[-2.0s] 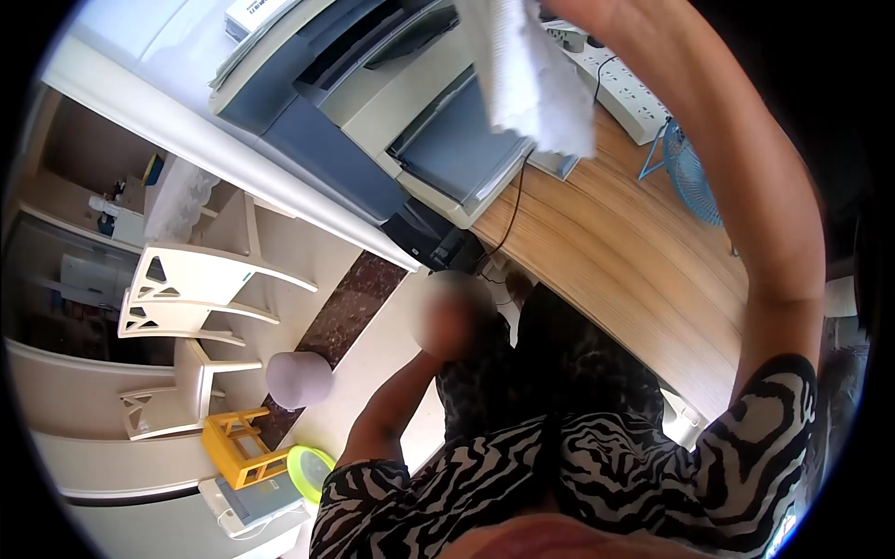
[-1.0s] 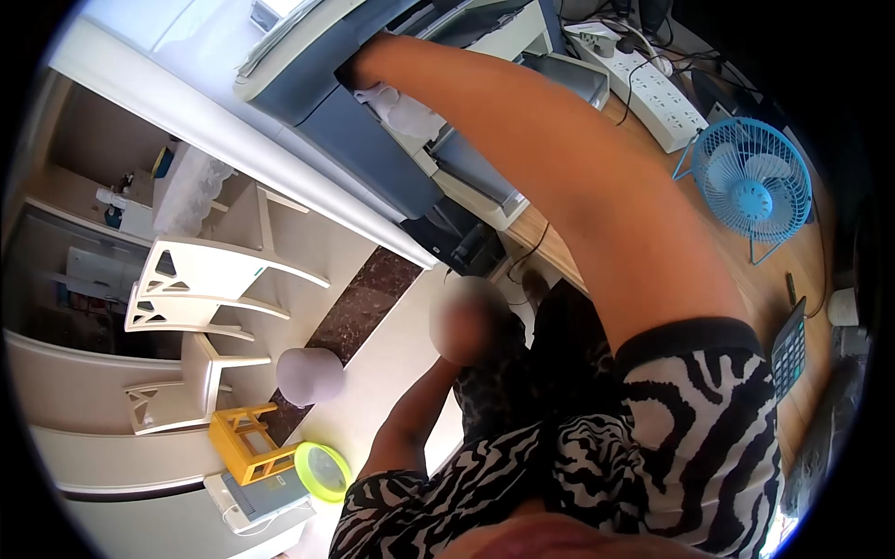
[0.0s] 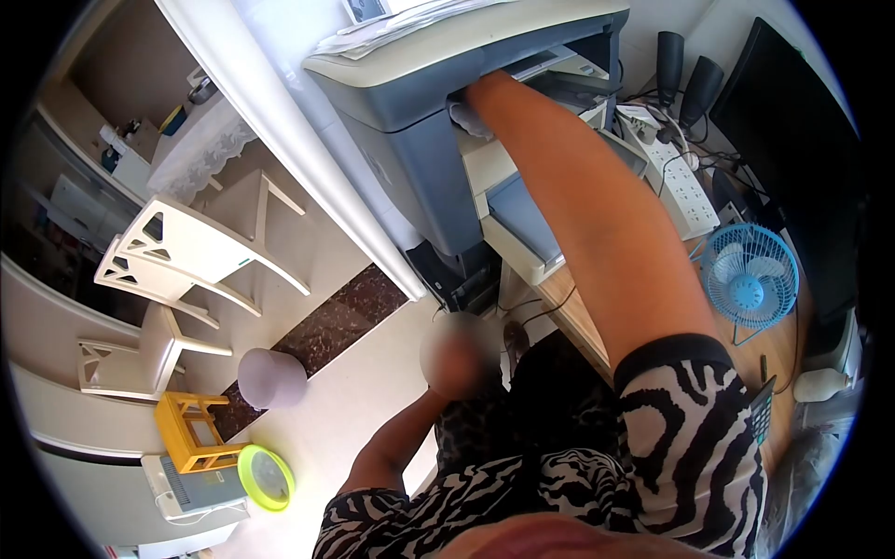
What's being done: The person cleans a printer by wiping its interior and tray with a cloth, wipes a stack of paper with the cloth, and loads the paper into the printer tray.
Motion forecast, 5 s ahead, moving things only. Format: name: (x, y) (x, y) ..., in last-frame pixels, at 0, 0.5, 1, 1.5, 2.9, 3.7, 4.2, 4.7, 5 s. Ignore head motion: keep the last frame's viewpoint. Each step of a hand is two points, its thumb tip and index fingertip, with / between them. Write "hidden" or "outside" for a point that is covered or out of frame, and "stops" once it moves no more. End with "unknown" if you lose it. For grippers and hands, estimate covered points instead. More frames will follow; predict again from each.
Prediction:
white cleaning cloth: (467, 120) (469, 125) (485, 121) (483, 118) (493, 126) (517, 186) (531, 216) (591, 246) (542, 267)
left hand: (475, 354)/(471, 343) (474, 357)/(472, 353) (474, 354)/(472, 347) (476, 356)/(474, 348) (475, 350)/(472, 350) (476, 352)/(472, 354) (476, 350)/(471, 343) (473, 325)/(467, 315) (543, 296)/(526, 261)
right hand: (431, 99)/(428, 91) (427, 104)/(426, 96) (434, 105)/(435, 97) (439, 107)/(441, 99) (449, 112)/(454, 104) (486, 134)/(459, 132) (569, 170)/(523, 124) (635, 209)/(597, 178) (566, 271)/(535, 240)

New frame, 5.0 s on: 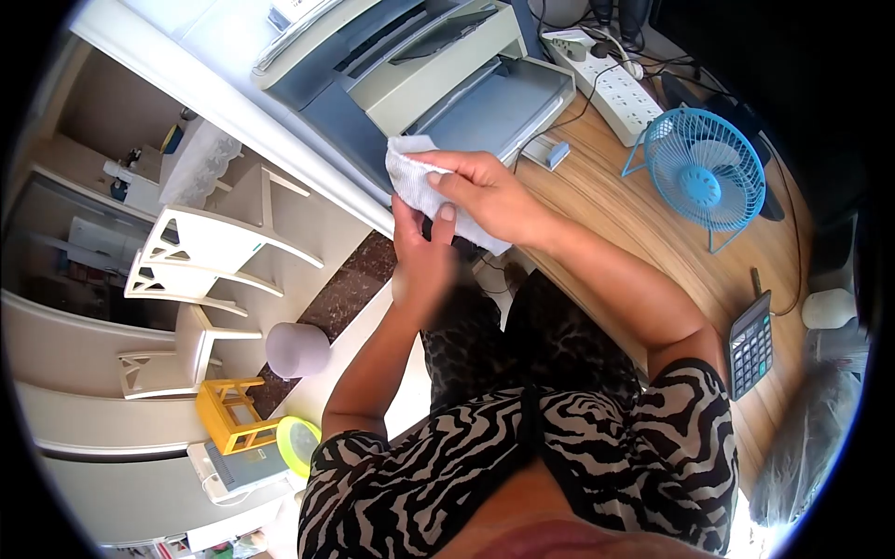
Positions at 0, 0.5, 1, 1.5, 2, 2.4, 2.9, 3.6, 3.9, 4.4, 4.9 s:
white cleaning cloth: (424, 179) (375, 142) (470, 65) (487, 67) (442, 85) (402, 129) (398, 98) hidden hidden hidden hidden
left hand: (437, 205)/(424, 180) (336, 148)/(347, 135) (451, 54)/(451, 33) (458, 52)/(477, 28) (412, 81)/(418, 53) (354, 100)/(374, 98) (406, 36)/(398, 37) unknown
right hand: (430, 174)/(405, 157) (476, 159)/(460, 141) (483, 184)/(454, 153) stops

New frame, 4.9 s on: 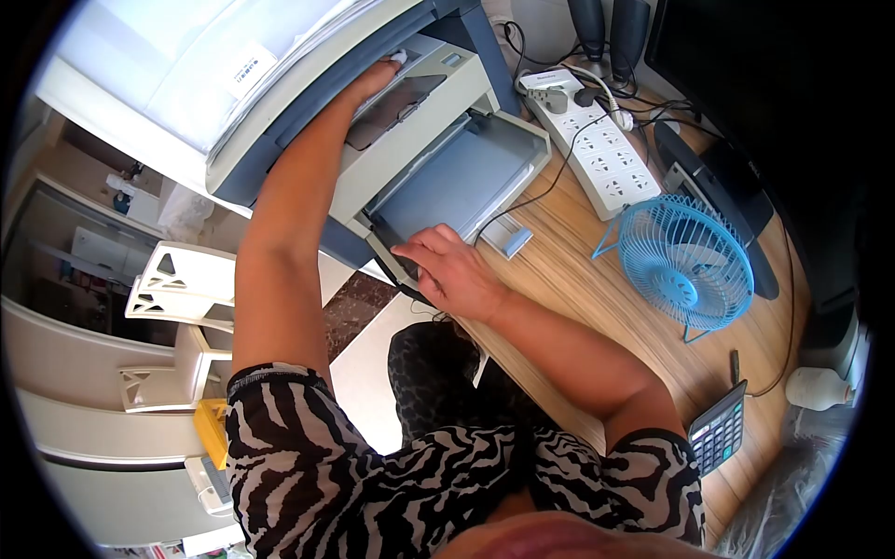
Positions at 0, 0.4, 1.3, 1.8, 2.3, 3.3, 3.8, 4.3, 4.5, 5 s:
white cleaning cloth: hidden (405, 58) (417, 58) (326, 177) (366, 211) (355, 190) (359, 181) (355, 164) (354, 157) (350, 155)

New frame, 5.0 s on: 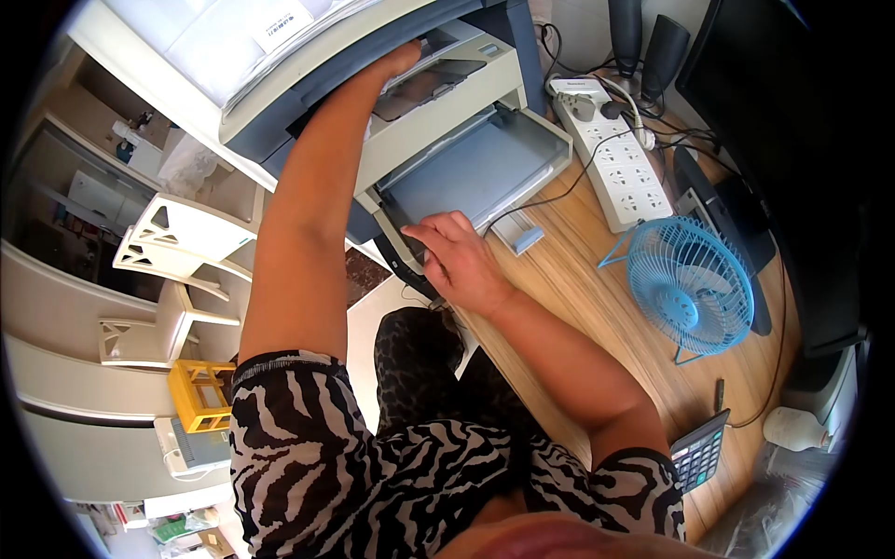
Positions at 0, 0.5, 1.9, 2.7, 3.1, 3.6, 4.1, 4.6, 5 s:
white cleaning cloth: (368, 129) (355, 158) (351, 160) (348, 158) (356, 172) (386, 182) (370, 211) (370, 230) (405, 316)
left hand: (419, 35)/(409, 37) (383, 53)/(371, 53) (376, 65)/(354, 66) (375, 68)/(351, 66) (370, 82)/(355, 90) (363, 161)/(369, 141) (366, 170)/(355, 166) (360, 178)/(359, 171) (391, 295)/(387, 288)

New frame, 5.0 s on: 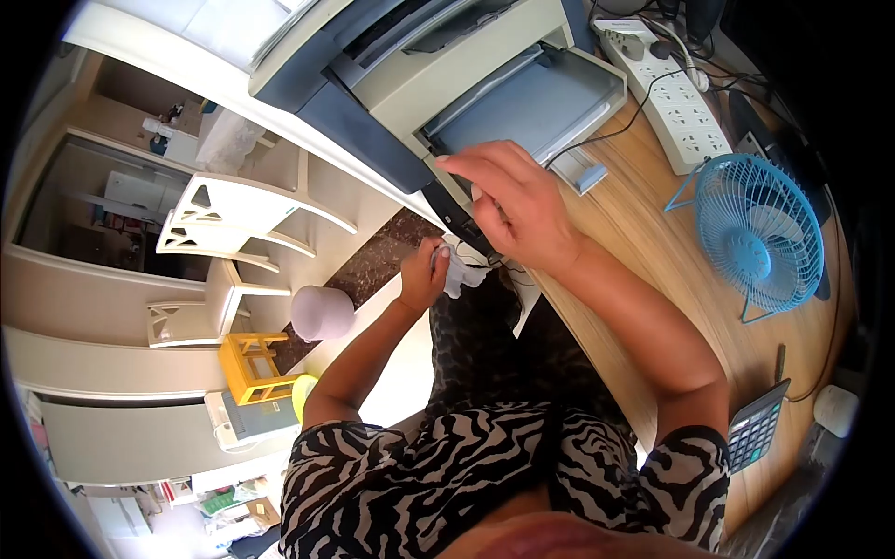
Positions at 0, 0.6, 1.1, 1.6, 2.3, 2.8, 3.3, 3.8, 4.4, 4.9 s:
white cleaning cloth: (460, 268) (458, 282) (466, 279) (465, 280) (448, 259) (429, 236) (388, 203) (411, 194) (371, 111) (403, 83)
left hand: (445, 246)/(440, 239) (464, 285)/(462, 275) (468, 282)/(466, 274) (468, 283)/(467, 274) (469, 286)/(468, 275) (427, 236)/(431, 236) (339, 185)/(355, 167) (400, 218)/(406, 206) (463, 292)/(459, 272) (459, 292)/(456, 275)
right hand: (482, 186)/(453, 154) (358, 51)/(357, 47) (383, 4)/(361, 6) outside (384, 58)/(364, 65) (450, 271)/(446, 269) (430, 250)/(429, 200) (430, 141)/(406, 150) (374, 87)/(352, 56) (351, 45)/(360, 39)

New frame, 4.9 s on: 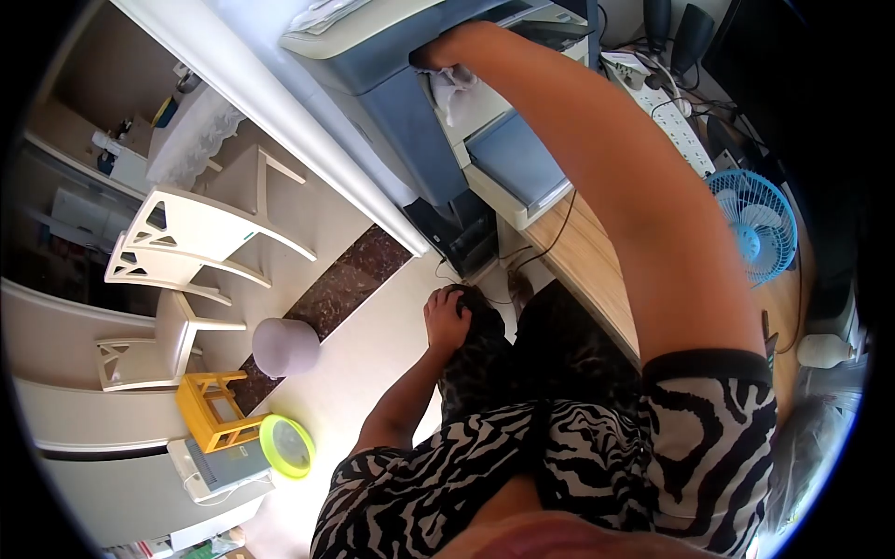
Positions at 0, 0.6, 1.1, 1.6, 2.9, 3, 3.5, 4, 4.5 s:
white cleaning cloth: (450, 89) (442, 77) (441, 81) (442, 87) (459, 102) (452, 94) (451, 83) (451, 97) (483, 132)
right hand: (406, 40)/(407, 38) (397, 33)/(401, 33) (396, 37)/(400, 37) (391, 45)/(396, 46) (419, 73)/(429, 70) (419, 72)/(430, 73) (402, 56)/(411, 55) (423, 77)/(430, 75) (431, 77)/(448, 82)

